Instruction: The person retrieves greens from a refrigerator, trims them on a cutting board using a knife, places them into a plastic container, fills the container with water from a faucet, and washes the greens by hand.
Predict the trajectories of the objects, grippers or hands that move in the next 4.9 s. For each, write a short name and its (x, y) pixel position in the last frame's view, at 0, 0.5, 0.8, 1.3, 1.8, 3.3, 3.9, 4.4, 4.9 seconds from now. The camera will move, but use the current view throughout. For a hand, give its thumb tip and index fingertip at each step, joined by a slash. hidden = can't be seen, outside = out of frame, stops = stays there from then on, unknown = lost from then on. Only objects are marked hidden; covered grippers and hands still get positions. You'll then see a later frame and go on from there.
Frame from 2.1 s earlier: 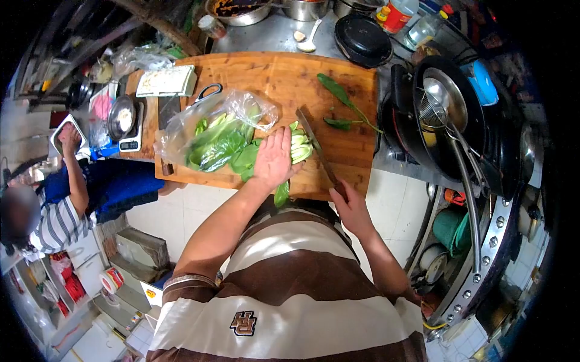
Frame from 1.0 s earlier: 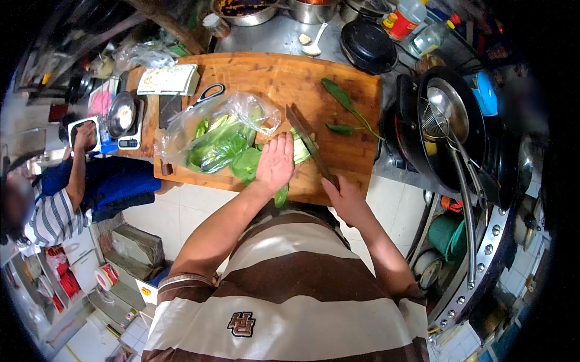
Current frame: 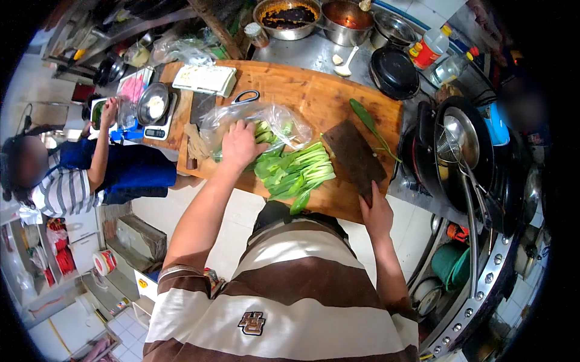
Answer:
cleaver with wooden handle: (356, 158) (322, 106) (305, 93) stops
clear plastic bag: (256, 129) (252, 128) (247, 131) (239, 133) (251, 133) (220, 121) (220, 121) (237, 127) (241, 146)
bunch of leafy greens: (254, 138) (248, 144) (245, 147) (249, 144) (225, 129) (238, 141) (245, 138) (266, 130) (293, 131)
left hand: (267, 144)/(251, 128) (273, 156)/(260, 125) (268, 156)/(256, 130) (260, 145)/(247, 117) (222, 128)/(215, 110) (224, 131)/(219, 123) (232, 122)/(241, 116) (246, 160)/(231, 115) (221, 171)/(220, 166)
right hand: (362, 200)/(375, 183) (340, 141)/(342, 121) (322, 122)/(326, 104) (276, 103)/(265, 105) (286, 110)/(282, 113) (245, 140)/(255, 122) (235, 138)/(249, 116) (264, 118)/(273, 109) (314, 107)/(308, 105)

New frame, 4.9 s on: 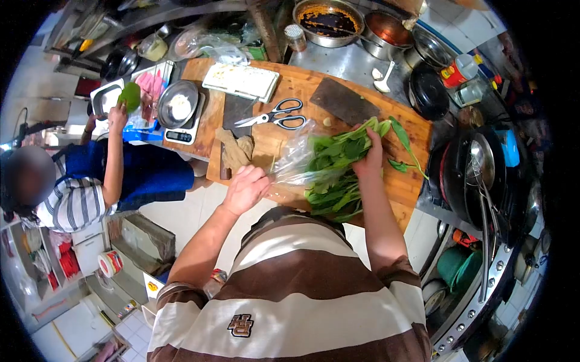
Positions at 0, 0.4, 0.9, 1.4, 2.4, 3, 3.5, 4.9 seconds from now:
clear plastic bag: (295, 163) (291, 160) (290, 160) (280, 143) (275, 149) stops
bunch of leafy greens: (344, 149) (370, 139) (365, 177) (367, 180) (339, 176) (340, 170) (332, 169) (321, 158)
small yellowish leaf: hidden hidden hidden hidden hidden hidden (328, 180) (324, 166)
left hand: (269, 187)/(269, 181) (254, 180)/(256, 165) (249, 164)/(242, 157) (260, 157)/(267, 136) (320, 167)/(323, 161) (330, 160)/(323, 148) (326, 161)/(328, 145) (319, 153)/(314, 130)
right hand: (368, 128)/(360, 124) (405, 127)/(398, 119) (408, 155)/(401, 143) (412, 163)/(405, 153) (343, 158)/(343, 142) (349, 138)/(346, 132) (360, 138)/(349, 130) (325, 144)/(323, 136)

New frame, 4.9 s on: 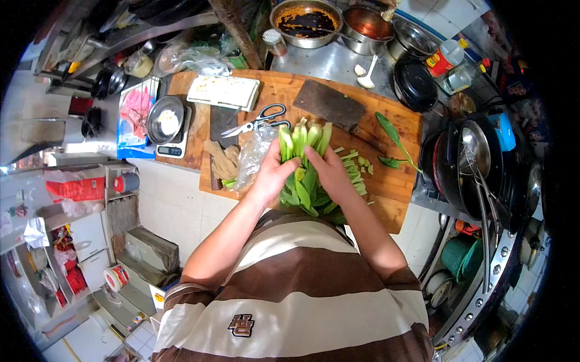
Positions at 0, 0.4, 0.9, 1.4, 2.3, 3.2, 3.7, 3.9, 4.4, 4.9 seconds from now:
clear plastic bag: (254, 156) (254, 156) (260, 151) (266, 147) (259, 163) stops
bunch of leafy greens: (340, 190) (340, 190) (340, 190) (340, 190) (340, 190) (340, 190) (335, 180) (314, 169) (297, 166) (297, 166)
bunch of leafy greens: (304, 163) (321, 159) (326, 153) (369, 157) (345, 177) (309, 178) (316, 178) (297, 171) (332, 206) (317, 198)
small yellowish leaf: (299, 174) (290, 158) (277, 135) (274, 151) (279, 147) stops
left hand: (300, 159)/(294, 136) (315, 171)/(303, 138) (278, 143)/(270, 126) (274, 177)/(276, 166) (332, 185)/(331, 161) (320, 180)/(307, 155) (316, 175)/(310, 154) (291, 169)/(286, 145) (341, 211)/(337, 187) (320, 210)/(308, 182)
right hand: (306, 149)/(305, 141) (313, 151)/(312, 137) (350, 136)/(326, 127) (397, 139)/(381, 127) (338, 180)/(341, 156) (368, 214)/(370, 210) (324, 194)/(324, 186) (307, 186)/(306, 181) (358, 161)/(359, 152) (369, 146)/(371, 126)

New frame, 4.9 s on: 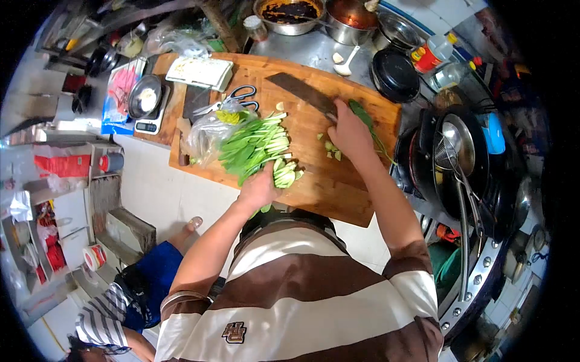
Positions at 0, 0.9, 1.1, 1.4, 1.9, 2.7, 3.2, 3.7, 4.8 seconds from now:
cleaver with wooden handle: (310, 95) (331, 155) (326, 156) (324, 157) (332, 166) (326, 163) (305, 147) (326, 122) (316, 95)
clear plastic bag: (210, 136) (210, 136) (210, 136) (210, 136) (210, 136) (210, 136) (210, 136) (210, 136) (224, 118)
bunch of leafy greens: (277, 179) (295, 162) (294, 163) (294, 165) (295, 166) (291, 165) (287, 169) (274, 169) (271, 175)
left hand: (280, 192)/(270, 162) (317, 175)/(305, 140) (319, 177)/(303, 143) (324, 179)/(306, 142) (319, 177)/(304, 145) (316, 173)/(305, 146) (313, 177)/(304, 148) (297, 181)/(290, 147) (218, 122)/(222, 109)
right hand: (334, 128)/(338, 108) (345, 200)/(351, 191) (342, 200)/(348, 191) (340, 199)/(347, 189) (350, 215)/(356, 204) (342, 206)/(350, 204) (326, 192)/(334, 187) (342, 163)/(353, 147) (275, 139)/(281, 126)

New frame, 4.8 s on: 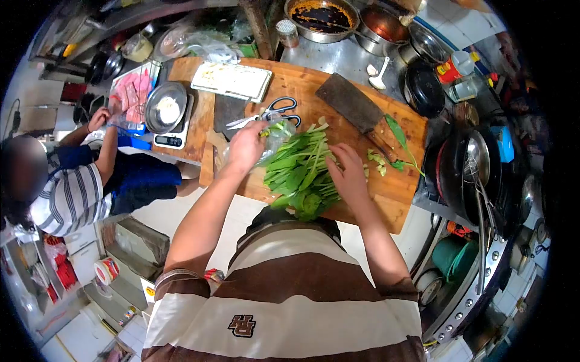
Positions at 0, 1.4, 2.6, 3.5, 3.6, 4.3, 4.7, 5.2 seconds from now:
clear plastic bag: (272, 136) (386, 190) (399, 219) (401, 220) (401, 218) (403, 211) (387, 202) (369, 208)
green stem trimmings: (377, 162) (388, 177) (395, 203) (403, 209) (403, 207) hidden hidden (368, 205)
left hand: (263, 139)/(266, 125) (379, 183)/(390, 167) (382, 194)/(386, 184) (408, 210)/(412, 202) (408, 210)/(414, 199) (411, 214)/(416, 196) (384, 209)/(390, 184) (303, 191)/(297, 184)
right hand: (330, 160)/(333, 146) (394, 177)/(390, 173) (406, 194)/(398, 190) (411, 198)/(397, 189) (411, 197)/(398, 189) (411, 194)/(400, 181) (395, 180)/(379, 179) (367, 183)/(362, 184)

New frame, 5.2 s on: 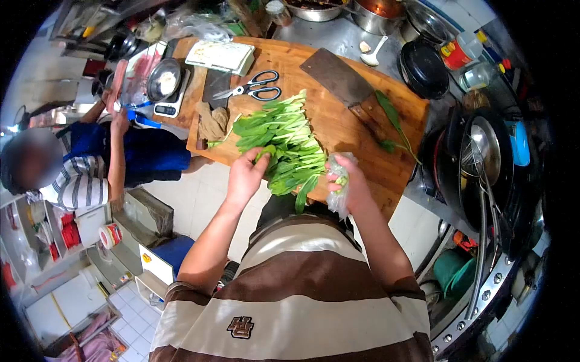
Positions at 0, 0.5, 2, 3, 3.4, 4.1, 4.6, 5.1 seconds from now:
clear plastic bag: (339, 184) (335, 187) (345, 190) (349, 193) (347, 193) (337, 192) (337, 193) (342, 197)
handful of loose green leaves: (266, 154) (326, 174) (334, 182) (346, 172) (337, 186) (326, 177) (331, 175) (332, 180)
left hand: (267, 157)/(264, 150) (310, 179)/(305, 166) (265, 131)/(271, 131) (278, 163)/(277, 163) (287, 176)/(283, 168) (274, 158)/(273, 162) (316, 201)/(316, 193) (281, 132)/(286, 141)
right hand: (338, 156)/(335, 158) (330, 160)/(323, 159) (336, 164)/(335, 154) (351, 157)/(349, 148) (337, 170)/(333, 167) (326, 166)/(326, 162) (329, 162)/(324, 159) (331, 166)/(331, 158)

